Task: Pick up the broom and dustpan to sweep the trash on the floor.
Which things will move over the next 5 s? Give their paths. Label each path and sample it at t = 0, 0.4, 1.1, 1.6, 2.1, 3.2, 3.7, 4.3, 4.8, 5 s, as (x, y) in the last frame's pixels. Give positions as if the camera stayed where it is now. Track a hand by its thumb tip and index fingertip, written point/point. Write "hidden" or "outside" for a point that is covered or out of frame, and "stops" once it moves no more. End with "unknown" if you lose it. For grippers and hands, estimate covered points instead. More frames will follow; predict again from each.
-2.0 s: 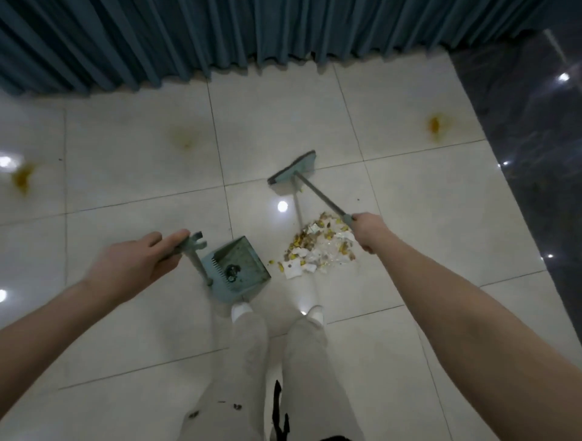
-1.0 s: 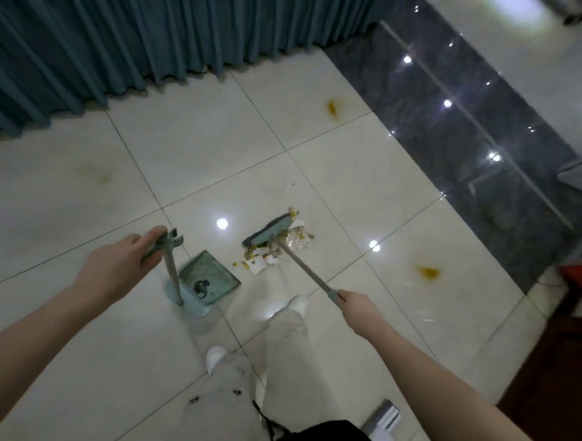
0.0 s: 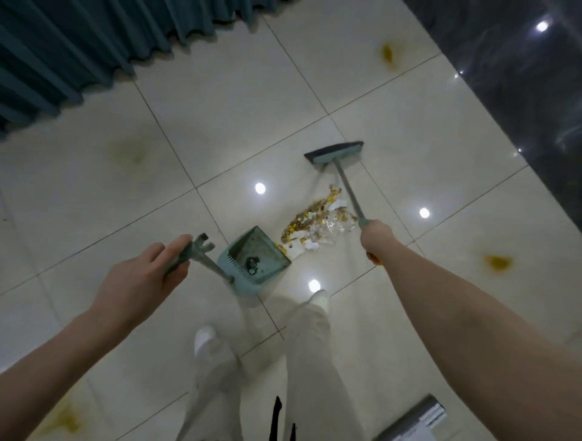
teal broom with metal handle: (346, 182) (283, 285) (339, 298) (385, 278) (312, 392) (320, 346) outside outside (379, 435) outside
teal long-handled dustpan: (251, 262) (172, 295) (167, 358) (269, 349) (228, 412) outside outside outside outside outside
pile of paper and food scraps: (316, 224) (297, 248) (305, 252) (305, 252) (289, 269) (287, 281) (276, 323) (272, 336) (280, 341) (289, 344)
left hand: (185, 269)/(188, 243) (134, 305)/(153, 274) (112, 366)/(125, 339) (194, 384)/(196, 350) (181, 411)/(188, 376) outside outside outside outside outside
right hand: (371, 233)/(364, 234) (289, 357)/(284, 344) (361, 360)/(353, 375) (384, 329)/(381, 325) outside (336, 402)/(329, 400) outside outside outside outside

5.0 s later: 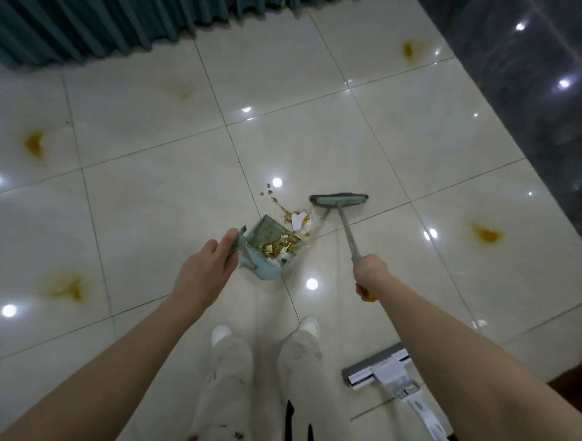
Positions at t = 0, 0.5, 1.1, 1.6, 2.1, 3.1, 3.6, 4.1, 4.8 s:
teal broom with metal handle: (346, 227) (312, 279) (312, 230) (295, 198) (292, 244) (294, 237) (304, 258) (295, 269) (289, 287)
teal long-handled dustpan: (270, 247) (264, 272) (248, 276) (244, 254) (234, 263) (219, 290) (237, 279) (230, 288) (230, 289)
pile of paper and food scraps: (283, 243) (278, 255) (269, 260) (268, 256) (265, 255) (262, 268) (270, 262) stops
left hand: (236, 253)/(233, 234) (242, 255)/(238, 231) (214, 252)/(211, 231) (214, 251)/(212, 230) (202, 264)/(200, 240) (195, 286)/(198, 261) (216, 276)/(215, 254) (209, 278)/(207, 251) (212, 274)/(210, 248)
right hand: (358, 266)/(357, 275) (343, 333)/(337, 338) (361, 267)/(354, 271) (312, 230)/(313, 235) (338, 283)/(338, 280) (341, 274)/(346, 275) (331, 309)/(328, 303) (351, 315)/(355, 310) (340, 340)/(338, 324)

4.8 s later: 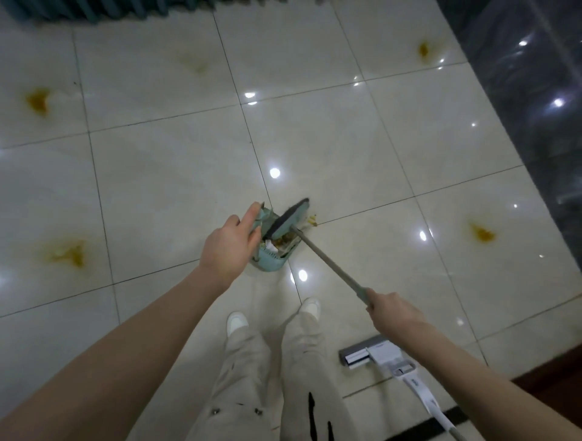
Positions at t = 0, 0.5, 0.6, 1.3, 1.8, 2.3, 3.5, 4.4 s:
teal broom with metal handle: (318, 252) (345, 233) (344, 243) (350, 275) (372, 304) (378, 308) (350, 268) (337, 257)
teal long-handled dustpan: (272, 244) (272, 261) (272, 262) (269, 288) (308, 320) (314, 337) (285, 315) (266, 310)
pile of paper and food scraps: (278, 244) (275, 263) (276, 264) (273, 290) (312, 321) (318, 339) (288, 317) (272, 312)
left hand: (257, 228)/(254, 203) (251, 254)/(247, 232) (251, 260)/(248, 238) (250, 278)/(251, 250) (286, 308)/(283, 280) (289, 318)/(283, 289) (263, 315)/(261, 288) (239, 314)/(237, 292)
right hand: (368, 302)/(364, 289) (377, 278)/(375, 275) (370, 290)/(367, 286) (398, 335)/(395, 332) (409, 372)/(402, 360) (436, 362)/(429, 353) (393, 320)/(389, 312) (375, 299)/(375, 300)

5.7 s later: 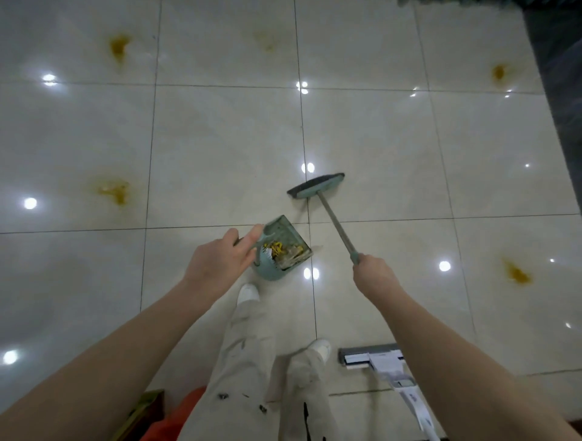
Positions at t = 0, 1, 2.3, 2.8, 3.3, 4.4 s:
teal broom with metal handle: (333, 217) (368, 261) (358, 250) (297, 159) (283, 148) (306, 103)
teal long-handled dustpan: (279, 248) (288, 302) (280, 317) (218, 205) (217, 164) (255, 168)
pile of paper and food scraps: (282, 251) (291, 306) (288, 319) (227, 207) (223, 166) (261, 169)
left hand: (248, 256)/(254, 231) (260, 303)/(262, 275) (212, 284)/(203, 254) (173, 181)/(166, 163) (173, 148)/(168, 130) (214, 181)/(203, 158)
right hand: (362, 264)/(356, 261) (406, 313)/(404, 317) (416, 293)/(415, 300) (337, 185)/(342, 205) (316, 184)/(316, 192) (352, 130)/(353, 134)

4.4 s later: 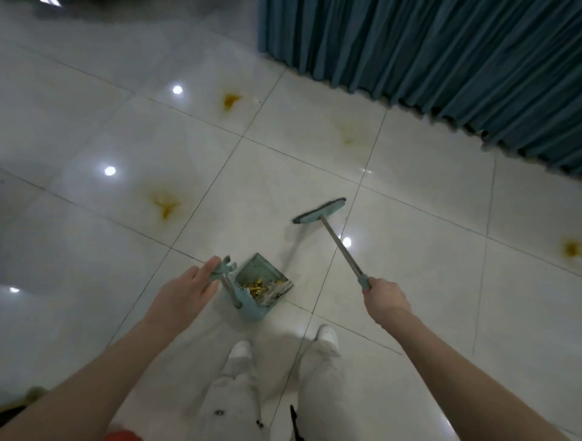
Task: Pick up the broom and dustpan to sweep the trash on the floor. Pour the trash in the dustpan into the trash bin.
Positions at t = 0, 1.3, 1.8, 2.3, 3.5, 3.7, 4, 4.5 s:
teal broom with metal handle: (336, 239) (309, 290) (293, 349) (287, 309) outside outside outside outside
teal long-handled dustpan: (257, 286) (243, 371) (238, 374) (242, 383) outside outside outside outside
pile of paper and food scraps: (263, 290) (248, 373) (243, 372) (252, 382) outside outside outside outside
left hand: (217, 283)/(217, 261) (213, 378)/(203, 352) (217, 381)/(207, 354) (201, 412)/(183, 388) unknown
right hand: (367, 285)/(369, 286) (362, 324)/(365, 332) (362, 400)/(350, 383) (375, 327)/(368, 320) (134, 382)/(111, 387) (133, 326)/(108, 340) (132, 319)/(103, 331) outside

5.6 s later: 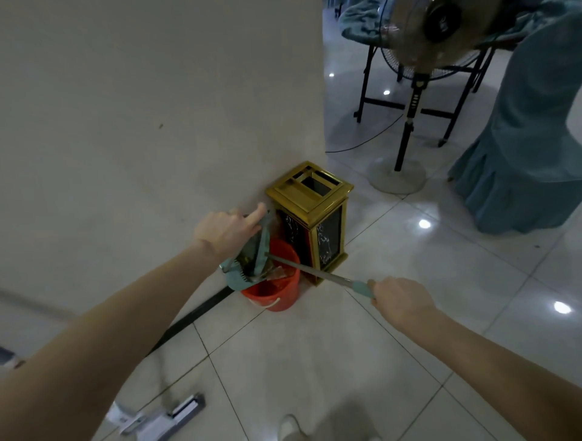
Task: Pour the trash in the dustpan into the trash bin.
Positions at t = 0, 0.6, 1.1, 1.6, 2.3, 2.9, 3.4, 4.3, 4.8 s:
teal broom with metal handle: (302, 267) (302, 255) (306, 282) (296, 293) (312, 291) (325, 294) (321, 297) (331, 303) (321, 294)
teal long-handled dustpan: (244, 266) (256, 265) (256, 271) (252, 279) (255, 282) (256, 286) (263, 278) (271, 275) (273, 266)
pile of paper and food scraps: (264, 272) (269, 267) (269, 278) (266, 286) (280, 294) (281, 299) (292, 294) stops
left hand: (261, 223)/(263, 201) (263, 232)/(263, 211) (256, 248)/(257, 227) (256, 256)/(264, 232) (272, 246)/(292, 227) (275, 245)/(296, 228) (290, 234)/(307, 213) (296, 235)/(310, 212) (300, 228)/(323, 214)
right hand: (377, 292)/(374, 287) (371, 290)/(370, 284) (355, 320)/(364, 331) (359, 348)/(351, 329) (383, 350)/(373, 330) (400, 353)/(390, 329) (393, 362)/(380, 336) (409, 353)/(394, 330) (404, 358)/(381, 328)

